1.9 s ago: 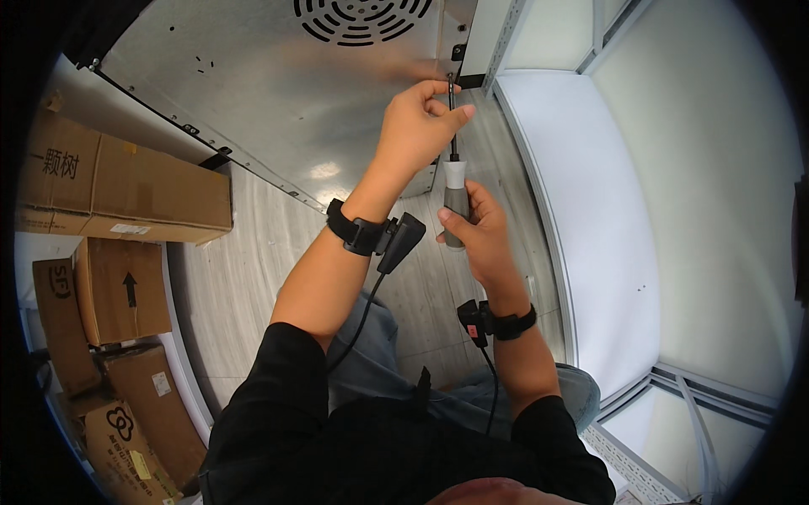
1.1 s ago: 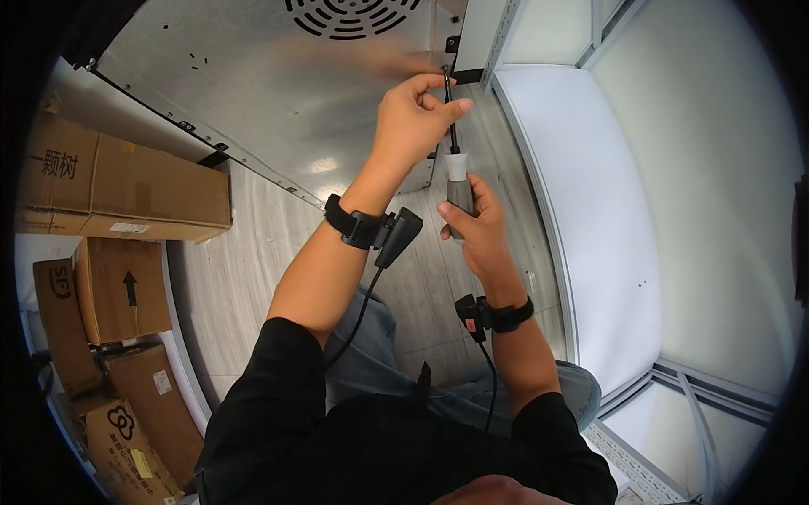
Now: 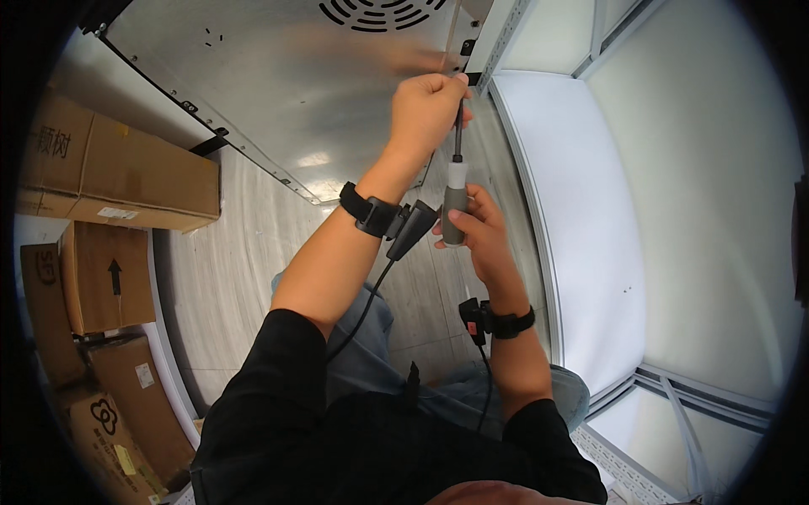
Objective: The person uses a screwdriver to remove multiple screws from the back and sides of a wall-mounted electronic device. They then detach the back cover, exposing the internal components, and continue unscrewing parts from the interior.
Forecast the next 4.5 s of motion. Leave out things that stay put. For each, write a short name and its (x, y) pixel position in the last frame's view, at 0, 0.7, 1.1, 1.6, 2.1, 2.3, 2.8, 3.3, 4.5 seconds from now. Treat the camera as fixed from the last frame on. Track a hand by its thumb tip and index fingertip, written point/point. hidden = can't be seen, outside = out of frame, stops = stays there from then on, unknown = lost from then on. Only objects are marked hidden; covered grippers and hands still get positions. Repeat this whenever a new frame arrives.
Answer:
screwdriver with gray and white handle: (456, 173) (650, 242) (598, 312) (597, 322) (590, 323) (595, 304) (535, 190) (477, 205) (460, 190)
left hand: (463, 77)/(469, 96) (612, 163)/(610, 168) (602, 230)/(603, 232) (609, 272)/(609, 271) (605, 271)/(608, 266) (575, 245)/(569, 223) (474, 142)/(486, 145) (454, 129)/(472, 133) (451, 121)/(463, 124)
right hand: (451, 211)/(450, 190) (676, 264)/(658, 259) (605, 325)/(597, 325) (592, 333)/(588, 331) (587, 334)/(584, 331) (594, 318)/(589, 315) (554, 210)/(545, 215) (490, 232)/(475, 230) (468, 218)/(458, 214)

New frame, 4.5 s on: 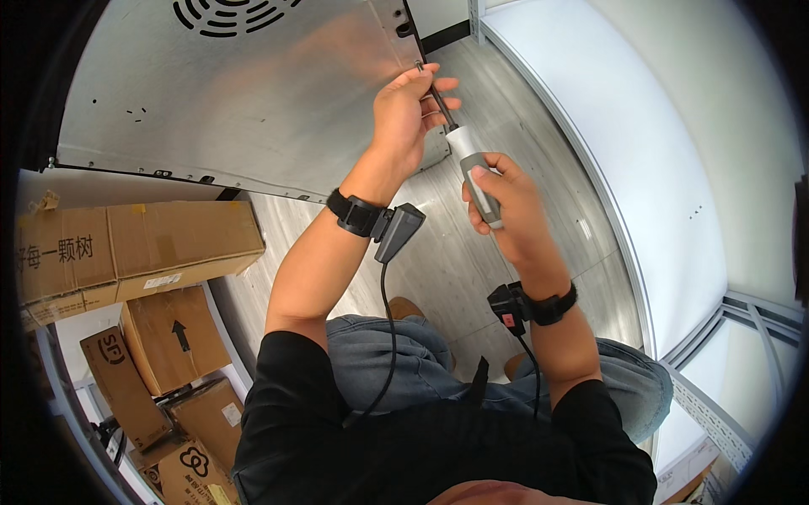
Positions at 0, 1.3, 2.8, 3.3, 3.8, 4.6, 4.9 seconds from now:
screwdriver with gray and white handle: (460, 140) (454, 149) (454, 150) (455, 150) (511, 164) (589, 207) (599, 212)
left hand: (422, 72)/(439, 70) (437, 82)/(439, 79) (428, 80)/(440, 78) (418, 67)/(438, 77) (493, 79)/(505, 82) (599, 135)/(597, 135) (602, 139)/(600, 136)
right hand: (477, 168)/(470, 166) (472, 179)/(457, 165) (483, 178)/(463, 169) (464, 193)/(466, 170) (522, 186)/(512, 181) (589, 219)/(581, 222) (599, 224)/(590, 224)

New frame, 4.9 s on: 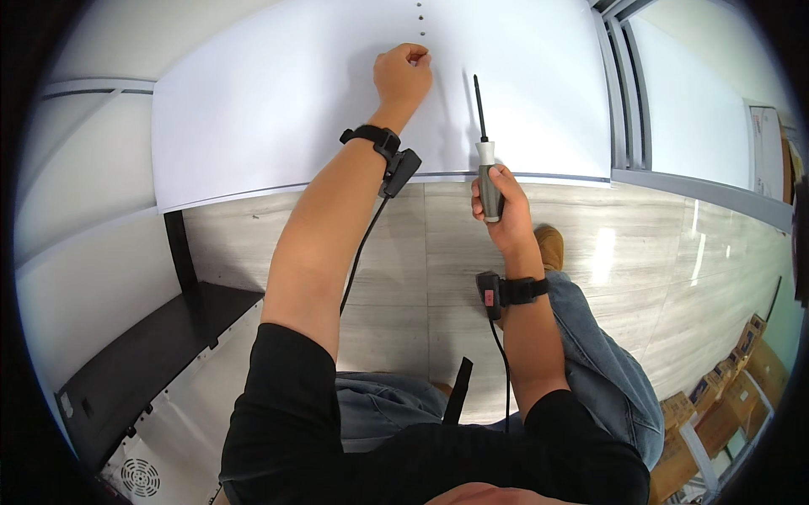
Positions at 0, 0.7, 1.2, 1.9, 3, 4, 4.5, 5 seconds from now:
screwdriver with gray and white handle: (485, 151) (456, 161) (328, 249) (304, 278) (312, 263) stops
small metal screw: hidden hidden hidden (211, 416) (224, 362) (224, 368) (224, 352) (222, 365)
left hand: (427, 57)/(423, 54) (402, 77)/(396, 73) (276, 218)/(289, 204) (251, 253)/(255, 239) (259, 240)/(263, 238) (263, 243)/(262, 237) (264, 241)/(264, 237) (258, 244)/(261, 236)
right hand: (495, 168)/(487, 173) (468, 178)/(462, 183) (346, 263)/(349, 260) (327, 286)/(319, 276) (333, 289)/(331, 262) (332, 287)/(332, 277) (340, 274)/(333, 256) (344, 268)/(332, 265)

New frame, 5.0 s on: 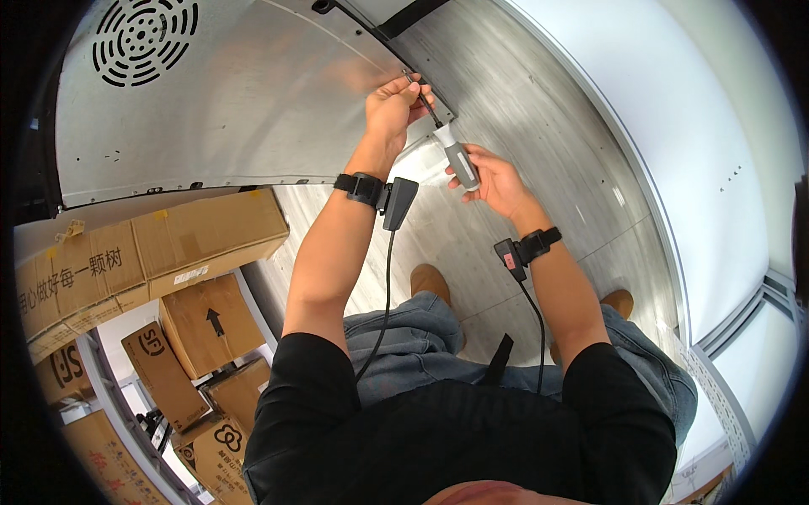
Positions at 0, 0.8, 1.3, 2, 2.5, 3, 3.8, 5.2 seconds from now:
screwdriver with gray and white handle: (444, 134) (446, 137) (497, 151) (590, 182) (590, 183) (478, 149) (389, 145) (397, 148)
small metal screw: (406, 72) hidden hidden hidden (614, 72) (593, 55) stops
left hand: (417, 80)/(422, 79) (406, 74)/(420, 78) (477, 84)/(482, 87) (597, 93)/(597, 92) (605, 98)/(606, 93) (456, 95)/(470, 98) (360, 114)/(369, 110) (371, 110)/(371, 110)
right hand: (470, 157)/(455, 150) (468, 159)/(459, 147) (505, 167)/(499, 173) (585, 190)/(572, 195) (586, 191)/(573, 195) (478, 159)/(479, 171) (398, 155)/(401, 157) (400, 163)/(410, 160)

